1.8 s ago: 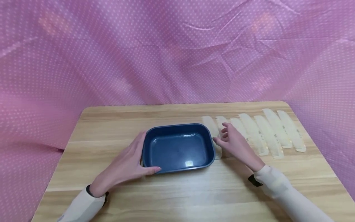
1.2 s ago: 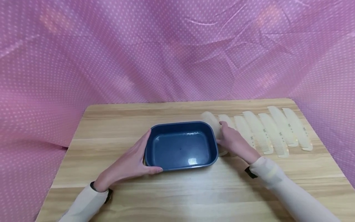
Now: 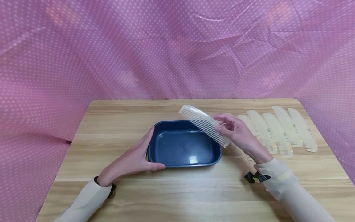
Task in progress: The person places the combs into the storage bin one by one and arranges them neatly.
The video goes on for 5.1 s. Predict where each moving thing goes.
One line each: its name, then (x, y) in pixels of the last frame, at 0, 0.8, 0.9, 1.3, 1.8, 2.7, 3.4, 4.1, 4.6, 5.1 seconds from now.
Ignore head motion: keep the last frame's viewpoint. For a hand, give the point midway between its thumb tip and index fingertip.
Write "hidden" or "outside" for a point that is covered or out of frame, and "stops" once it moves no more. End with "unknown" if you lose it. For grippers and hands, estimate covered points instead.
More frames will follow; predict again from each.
cream plastic comb: (205, 125) (189, 144) (188, 145) (187, 150) (185, 156) stops
cream plastic comb: (236, 130) (236, 130) (236, 130) (236, 130) (236, 130) (236, 130) (236, 130) (236, 130) (232, 132) (227, 128)
right hand: (211, 123) (192, 138) (191, 140) (188, 143) (189, 148) (190, 143) (212, 130) (227, 129) (231, 132) (230, 132)

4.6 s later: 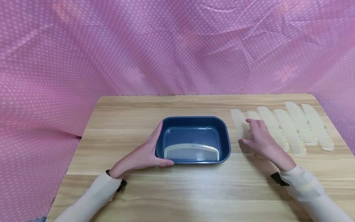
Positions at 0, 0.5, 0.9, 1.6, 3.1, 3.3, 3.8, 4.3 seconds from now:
cream plastic comb: (242, 130) (237, 126) (236, 124) (237, 121) (201, 129) (198, 134) (191, 142) (190, 150)
right hand: (240, 129) (239, 130) (239, 127) (243, 121) (210, 125) (206, 129) (199, 136) (196, 143)

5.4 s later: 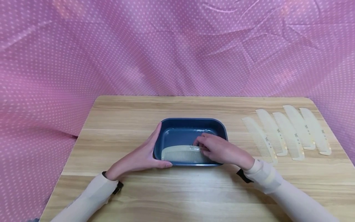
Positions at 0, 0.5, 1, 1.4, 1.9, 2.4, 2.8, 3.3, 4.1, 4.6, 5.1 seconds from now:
cream plastic comb: (261, 140) (261, 140) (261, 140) (261, 140) (261, 140) (261, 140) (261, 140) (261, 140) (259, 141) (255, 130) (250, 131)
right hand: (195, 148) (194, 149) (195, 142) (202, 135) (221, 128) (238, 127) (247, 128) (251, 132) (252, 136) (250, 131) (248, 126)

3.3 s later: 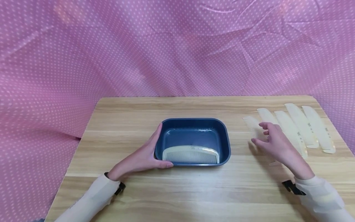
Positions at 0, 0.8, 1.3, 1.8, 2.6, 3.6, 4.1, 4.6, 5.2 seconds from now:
cream plastic comb: (259, 136) (258, 140) (253, 130) (249, 131) (229, 129) (203, 137) (194, 144) (191, 154) (190, 155)
right hand: (252, 131) (254, 135) (251, 131) (249, 125) (232, 122) (205, 131) (196, 138) (192, 145) (191, 148)

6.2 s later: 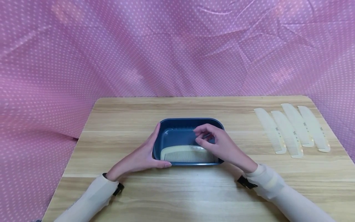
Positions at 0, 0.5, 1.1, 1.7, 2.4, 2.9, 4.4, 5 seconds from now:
cream plastic comb: (271, 131) (271, 131) (271, 131) (271, 131) (271, 131) (265, 131) (257, 132) (249, 132)
right hand: (193, 136) (205, 128) (227, 122) (248, 121) (261, 126) (269, 127) (261, 127) (254, 126)

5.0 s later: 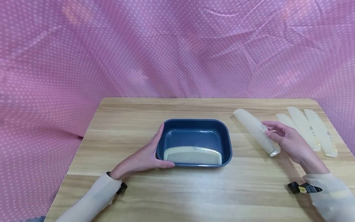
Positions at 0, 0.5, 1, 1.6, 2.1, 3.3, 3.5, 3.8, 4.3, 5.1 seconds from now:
cream plastic comb: (257, 132) (250, 127) (238, 127) (219, 133) (207, 139) (194, 149) (193, 154) stops
right hand: (259, 129) (255, 125) (243, 125) (225, 128) (213, 132) (198, 142) (197, 145) (197, 148) (196, 148) (198, 141)

